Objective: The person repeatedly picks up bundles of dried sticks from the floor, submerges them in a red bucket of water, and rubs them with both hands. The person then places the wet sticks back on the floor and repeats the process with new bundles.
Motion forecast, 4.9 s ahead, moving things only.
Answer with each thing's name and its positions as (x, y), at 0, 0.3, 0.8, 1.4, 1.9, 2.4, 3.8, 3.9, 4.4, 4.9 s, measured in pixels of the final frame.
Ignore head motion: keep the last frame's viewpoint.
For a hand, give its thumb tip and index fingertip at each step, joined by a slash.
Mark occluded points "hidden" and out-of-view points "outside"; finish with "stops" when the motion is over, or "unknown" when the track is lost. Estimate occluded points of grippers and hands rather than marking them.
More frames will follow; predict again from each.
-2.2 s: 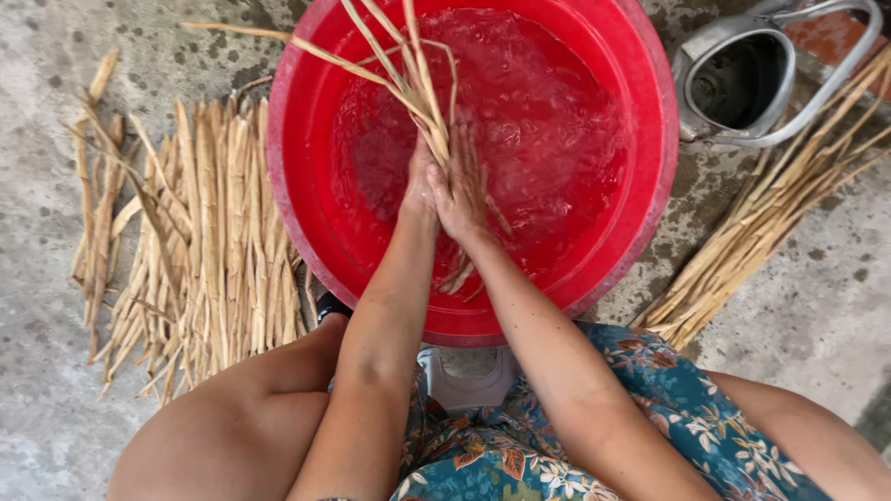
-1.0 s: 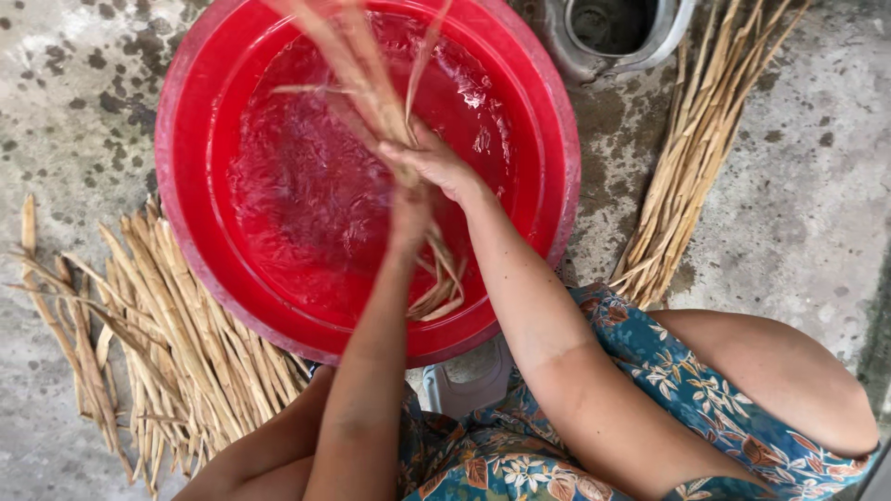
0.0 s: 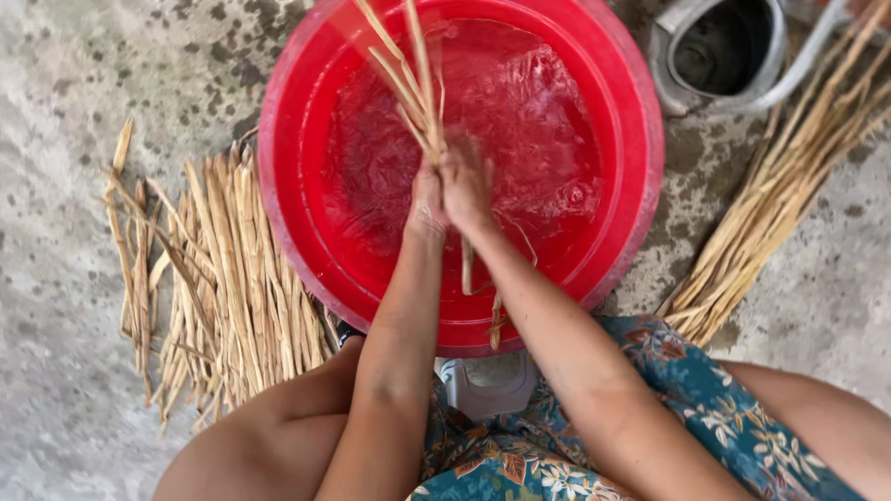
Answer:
bundle of dried tan sticks: (433, 139) (453, 139) (477, 173) (459, 181) (467, 192) (443, 149) (477, 135) (476, 144) (452, 155) (461, 150)
left hand: (423, 147)/(455, 135) (452, 153)/(468, 143) (486, 181)/(496, 181) (445, 147)/(467, 138) (453, 153)/(463, 155) (428, 99)/(393, 73) (435, 162)/(447, 156) (452, 172)/(473, 165) (454, 182)/(441, 179) (446, 158)/(431, 139)
right hand: (434, 152)/(444, 124) (453, 154)/(452, 140) (472, 143)/(474, 133) (446, 140)/(452, 113) (449, 160)/(443, 151) (530, 103)/(508, 107) (547, 141)/(542, 143) (514, 155)/(499, 160) (472, 187)/(472, 170) (491, 175)/(499, 155)

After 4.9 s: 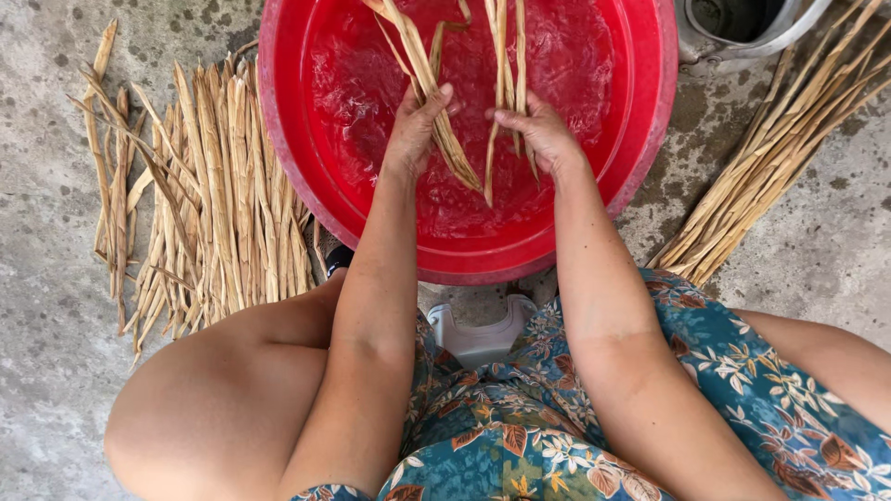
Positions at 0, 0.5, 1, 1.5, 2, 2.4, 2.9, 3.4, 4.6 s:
bundle of dried tan sticks: (466, 90) (467, 88) (474, 93) (473, 88) (470, 73) (433, 65) (649, 12) (841, 159) hidden
left hand: (452, 91)/(436, 77) (465, 125)/(460, 112) (486, 168)/(479, 168) (476, 148)/(484, 157) (489, 165)/(487, 181) (470, 131)/(475, 127) outside outside unknown
right hand: (494, 121)/(503, 104) (488, 142)/(488, 133) (493, 175)/(507, 165) (486, 174)/(490, 152) (471, 189)/(473, 192) (479, 203)/(481, 201) (837, 125)/(865, 116) (754, 223)/(757, 222) (800, 45)/outside

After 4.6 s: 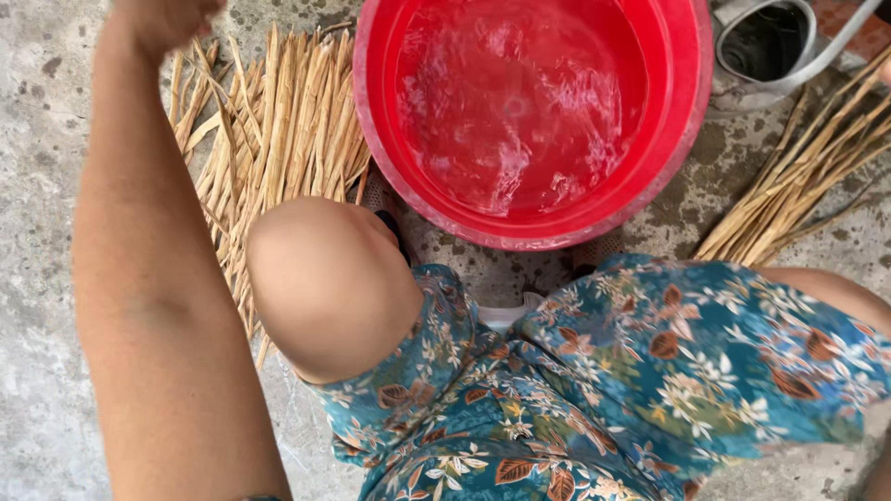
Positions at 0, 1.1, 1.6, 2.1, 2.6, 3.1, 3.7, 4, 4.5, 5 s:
bundle of dried tan sticks: hidden (267, 139) outside (516, 56) (504, 75) (479, 90) (490, 85) (451, 89) (544, 99) (449, 101)
right hand: (810, 97)/(830, 55) (686, 152)/(684, 110) (700, 151)/(701, 109) (682, 172)/(680, 137) (558, 103)/(555, 90) (497, 155)/(488, 171) (505, 132)/(507, 145) (463, 140)/(464, 126) (541, 105)/(534, 116) (461, 123)/(474, 97)

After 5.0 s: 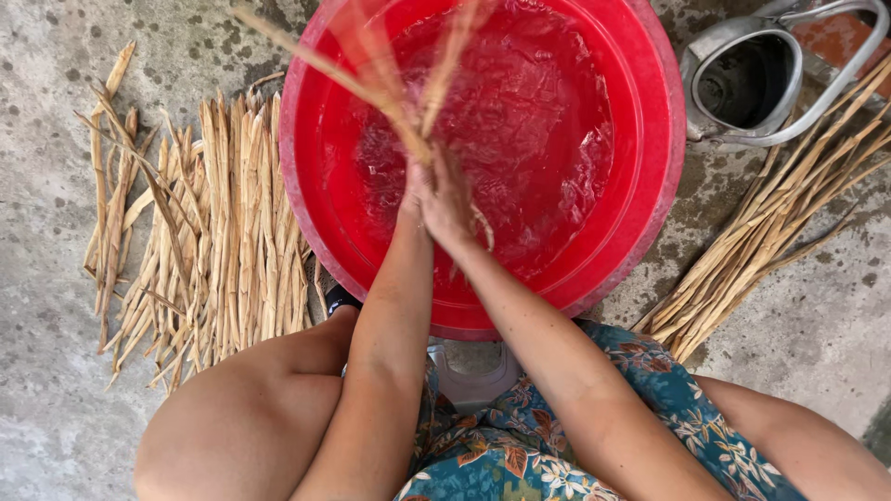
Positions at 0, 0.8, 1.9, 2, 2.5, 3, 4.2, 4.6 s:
bundle of dried tan sticks: (412, 132) (451, 140) (467, 170) (484, 174) (488, 195) (488, 216) (493, 199) (449, 167)
left hand: (419, 132)/(442, 136) (459, 155)/(481, 155) (448, 136)/(478, 141) (463, 141)/(497, 147) (487, 163)/(498, 163) (472, 166)/(482, 165) (521, 125)/(526, 140) (412, 102)/(405, 107)
right hand: (428, 159)/(440, 128) (464, 158)/(473, 146) (477, 139)/(480, 122) (491, 141)/(492, 129) (498, 146)/(514, 127) (488, 141)/(481, 137) (553, 116)/(524, 128) (542, 109)/(528, 113)

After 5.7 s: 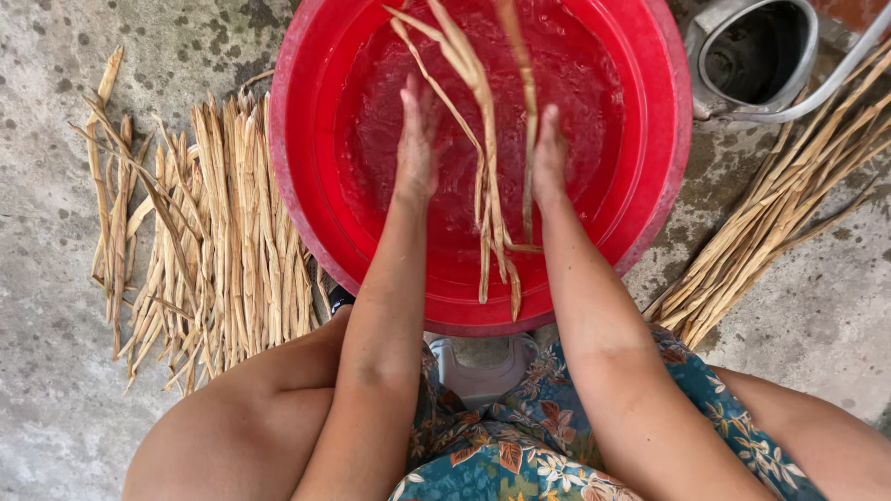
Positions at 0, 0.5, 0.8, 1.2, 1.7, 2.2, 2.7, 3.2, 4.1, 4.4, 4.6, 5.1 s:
bundle of dried tan sticks: (490, 139) (425, 126) (451, 132) (489, 143) (439, 134) (439, 130) (460, 133) (454, 113) (464, 126) (463, 141) (458, 141) (444, 115)
left hand: (407, 100)/(419, 87) (404, 109)/(449, 102) (403, 110)/(454, 97) (398, 104)/(442, 93) (434, 164)/(469, 142) (427, 141)/(461, 130) (466, 152)/(459, 150) (427, 140)/(477, 128) (466, 165)/(457, 150) (484, 194)/(481, 191) (494, 211)/(497, 218) (503, 219)/(504, 218)
right hand: (553, 102)/(532, 118) (427, 134)/(449, 103) (453, 131)/(455, 120) (504, 117)/(491, 118) (432, 175)/(459, 143) (446, 158)/(445, 150) (543, 133)/(543, 139) (470, 140)/(462, 140) (502, 155)/(496, 153) (501, 190)/(506, 186) (506, 210)/(506, 211) (476, 192)/(481, 184)

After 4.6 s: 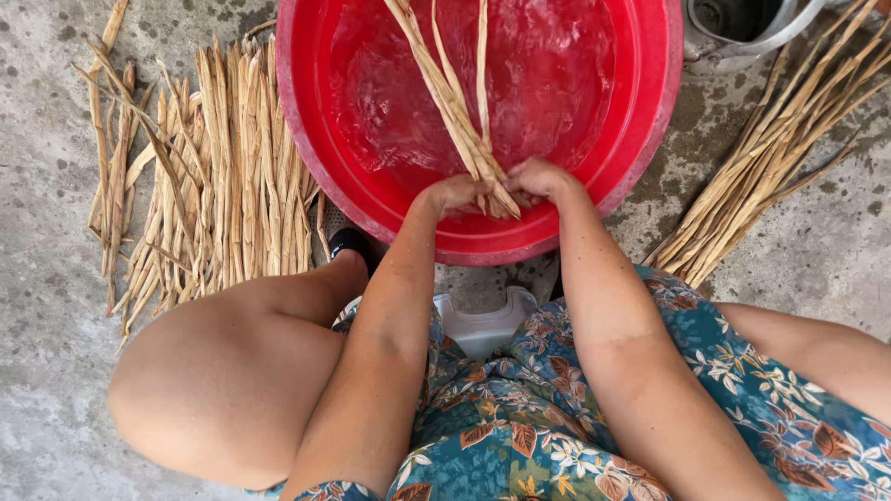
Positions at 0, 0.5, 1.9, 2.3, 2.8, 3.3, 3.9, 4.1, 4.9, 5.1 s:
bundle of dried tan sticks: (457, 111) (444, 83) outside (770, 147) (776, 163) hidden hidden hidden hidden hidden
bundle of dried tan sticks: hidden hidden hidden hidden hidden hidden hidden (253, 177) (192, 162) (159, 153)
left hand: (492, 179)/(495, 189) (500, 187)/(502, 189) outside outside outside outside (276, 193)/(226, 169) (283, 197)/(233, 180) (219, 174)/(193, 155) (185, 159)/(159, 134)
right hand: (503, 181)/(504, 183) (474, 161)/(479, 156) outside (742, 240)/(730, 251) (754, 229)/(748, 232) (685, 251)/(686, 249) (786, 216)/(784, 205) (810, 188)/(806, 172) (850, 103)/(850, 77) (875, 90)/(879, 62)

